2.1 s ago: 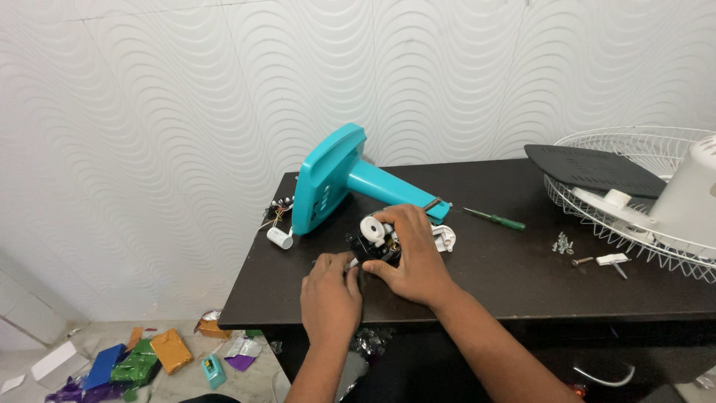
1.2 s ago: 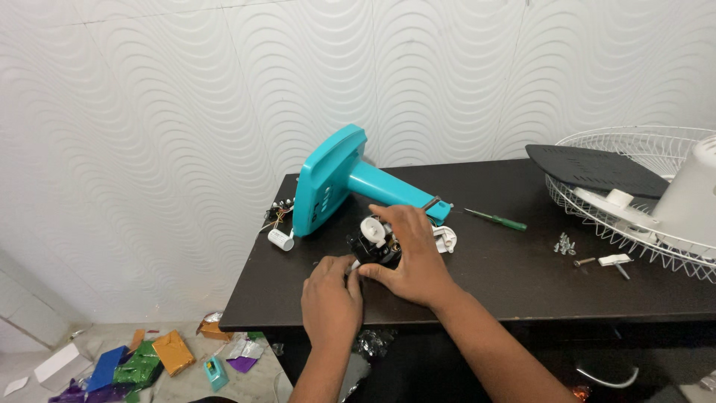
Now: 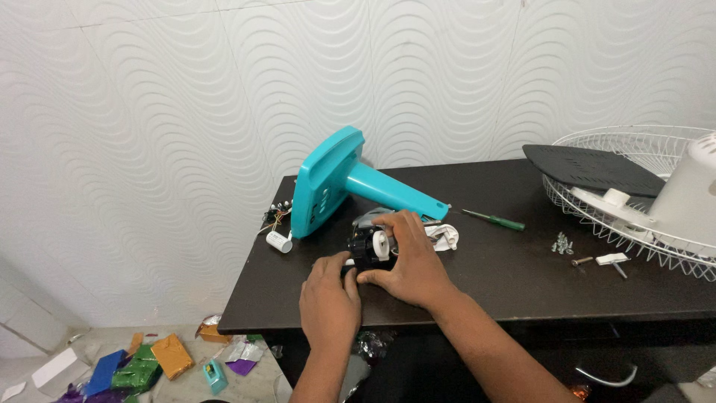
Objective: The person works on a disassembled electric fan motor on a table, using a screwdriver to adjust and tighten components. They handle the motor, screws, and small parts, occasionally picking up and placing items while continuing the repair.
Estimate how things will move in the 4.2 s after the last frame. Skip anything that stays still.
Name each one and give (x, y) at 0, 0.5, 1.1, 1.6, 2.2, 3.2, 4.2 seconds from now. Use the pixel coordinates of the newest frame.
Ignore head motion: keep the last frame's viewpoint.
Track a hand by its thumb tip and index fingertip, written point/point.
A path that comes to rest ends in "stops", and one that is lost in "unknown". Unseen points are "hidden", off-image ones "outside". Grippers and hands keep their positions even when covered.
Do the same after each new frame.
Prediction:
white plastic crank disc: (380, 245) (375, 250) (381, 256) (382, 258) (386, 262) stops
left hand: (351, 274)/(344, 255) (351, 274)/(341, 253) (353, 276)/(345, 254) (344, 273)/(342, 250) (364, 258)/(340, 246) (364, 258)/(329, 243) (364, 262)/(330, 244)
right hand: (359, 282)/(377, 227) (359, 281)/(381, 238) (368, 266)/(382, 237) (373, 274)/(381, 240) (372, 276)/(391, 255) (373, 286)/(395, 254) (382, 285)/(392, 260)

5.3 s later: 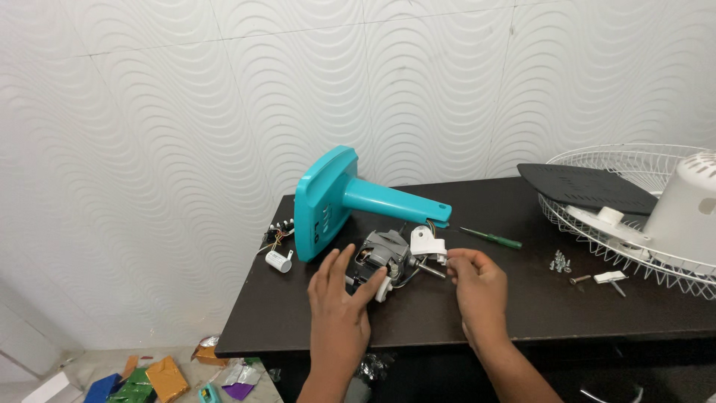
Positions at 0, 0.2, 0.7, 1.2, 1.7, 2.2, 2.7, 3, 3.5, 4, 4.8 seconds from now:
grey fan motor with black gearbox: (381, 256) (383, 256) (386, 257) (386, 259) (383, 260) (381, 260) (381, 260) (380, 261) (376, 267) (376, 271) (376, 273)
white plastic crank disc: (384, 289) (383, 290) (375, 291) (374, 293) (373, 296) (374, 292) (372, 294) (374, 294) (370, 295) (378, 300) (384, 306)
left hand: (357, 302)/(382, 271) (363, 308)/(389, 273) (379, 299)/(380, 285) (373, 307)/(384, 279) (377, 312)/(375, 290) (381, 297)/(364, 276) (372, 312)/(369, 263) (372, 291)/(361, 262) (325, 280)/(322, 262) (326, 283)/(326, 272) (333, 273)/(326, 300)
right hand: (452, 259)/(447, 254) (439, 269)/(439, 259) (434, 286)/(429, 274) (435, 287)/(431, 274) (434, 287)/(429, 275) stops

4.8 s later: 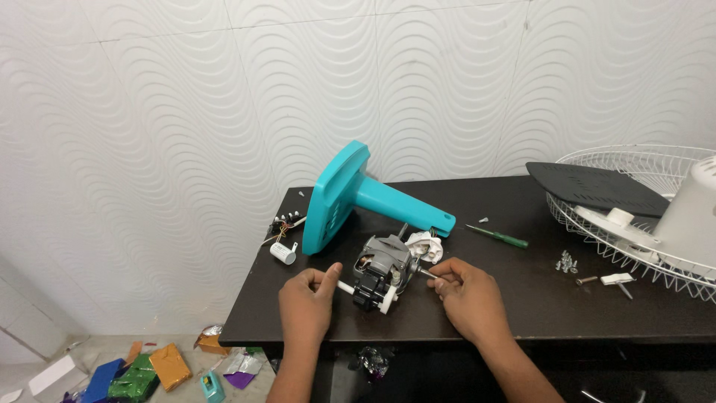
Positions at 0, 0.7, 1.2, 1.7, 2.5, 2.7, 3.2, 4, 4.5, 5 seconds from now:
grey fan motor with black gearbox: (381, 266) (383, 265) (381, 264) (380, 263) (383, 263) (383, 263) (387, 250) (387, 259) (385, 260) (379, 257)
white plastic crank disc: (388, 299) (388, 297) (383, 297) (383, 296) (433, 394) (430, 383) (420, 353) (406, 308) (402, 306) (399, 303)
left hand: (339, 265)/(331, 291) (332, 283)/(340, 266) (324, 271)/(330, 262) (322, 270)/(327, 264) (332, 272)/(333, 270) (332, 272)/(333, 270) (337, 265)/(337, 263) (377, 293)/(357, 255) (382, 297)/(355, 259) (380, 289)/(352, 257)
right hand: (438, 284)/(432, 274) (438, 282)/(433, 274) (436, 284)/(431, 275) (435, 283)/(430, 276) (441, 277)/(436, 271) (403, 319)/(403, 304) outside (412, 305)/(404, 298) (408, 303)/(400, 295) (407, 303)/(396, 291)

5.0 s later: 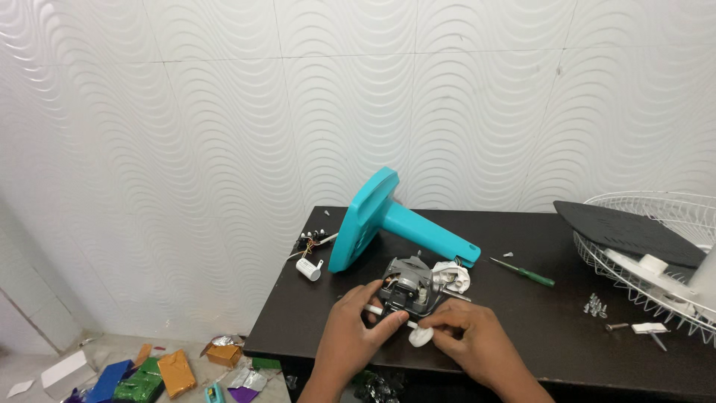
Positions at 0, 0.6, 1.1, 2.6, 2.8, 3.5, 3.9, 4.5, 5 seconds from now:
white plastic crank disc: (421, 335) (416, 334) (407, 320) (409, 318) (411, 316) (407, 315) (405, 316) (400, 321) (403, 323)
left hand: (406, 318)/(379, 282) (406, 320)/(381, 282) (394, 306)/(374, 280) (387, 305)/(370, 281) (390, 304)/(370, 282) (393, 303)/(369, 282) (393, 308)/(370, 283) (358, 297)/(365, 288) (365, 312)/(369, 303)
right hand: (431, 335)/(420, 321) (427, 330)/(421, 319) (413, 332)/(413, 325) (408, 334)/(406, 314) (413, 326)/(410, 309) (411, 330)/(412, 318) (409, 330)/(410, 320) (404, 335)/(411, 333) (402, 339)/(407, 334)

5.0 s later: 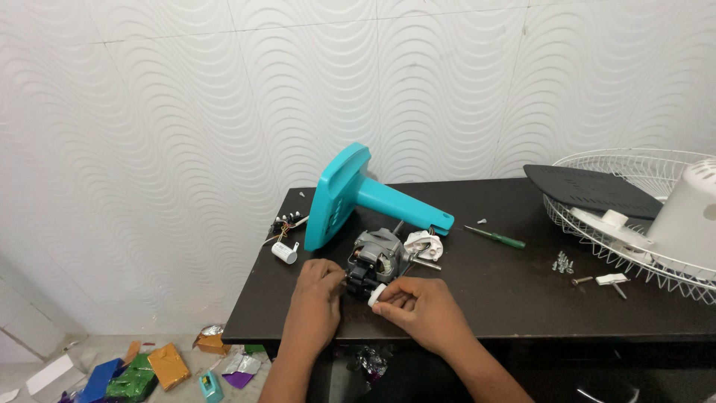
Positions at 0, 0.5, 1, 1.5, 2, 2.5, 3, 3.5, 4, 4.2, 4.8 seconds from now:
white plastic crank disc: (377, 294) (378, 294) (379, 294) (382, 292) (386, 288) (384, 284) (393, 283) (393, 288) (396, 285) (396, 286) (404, 280)
left hand: (340, 287)/(343, 279) (327, 290)/(343, 277) (328, 297)/(346, 284) (328, 296)/(348, 283) (330, 294)/(349, 278) (329, 293)/(346, 278) (342, 282)/(333, 270) (348, 286)/(338, 275) (345, 285)/(337, 276) (352, 279)/(339, 274) (378, 288)/(335, 263)
right hand: (376, 309)/(381, 305) (380, 310)/(386, 301) (383, 309)/(386, 297) (380, 309)/(386, 296) (380, 305)/(389, 294) (382, 302)/(386, 291) (394, 293)/(396, 287) (396, 294)/(397, 289) (395, 295)/(399, 289) (392, 295)/(396, 293) (398, 291)/(407, 287)

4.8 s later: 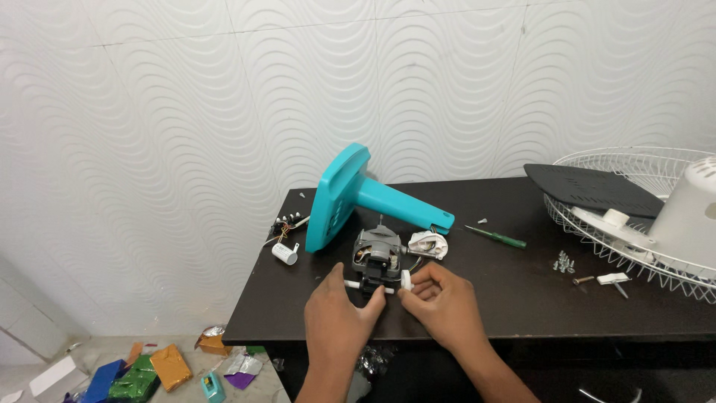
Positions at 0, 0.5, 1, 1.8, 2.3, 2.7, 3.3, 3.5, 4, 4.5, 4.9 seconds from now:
left hand: (381, 290)/(337, 265) (386, 293)/(335, 263) (387, 291)/(334, 276) (388, 291)/(338, 260) (388, 298)/(365, 264) (363, 296)/(366, 271) (351, 298)/(374, 272) (350, 300)/(374, 272) (346, 299)/(371, 273) (349, 293)/(361, 262) (349, 272)/(336, 269)
right hand: (400, 292)/(410, 288) (395, 300)/(402, 292) (394, 299)/(402, 290) (404, 283)/(398, 276) (399, 281)/(399, 280) (400, 291)/(404, 284) (419, 287)/(411, 263) (417, 286)/(408, 262) (409, 278)/(403, 264) stops

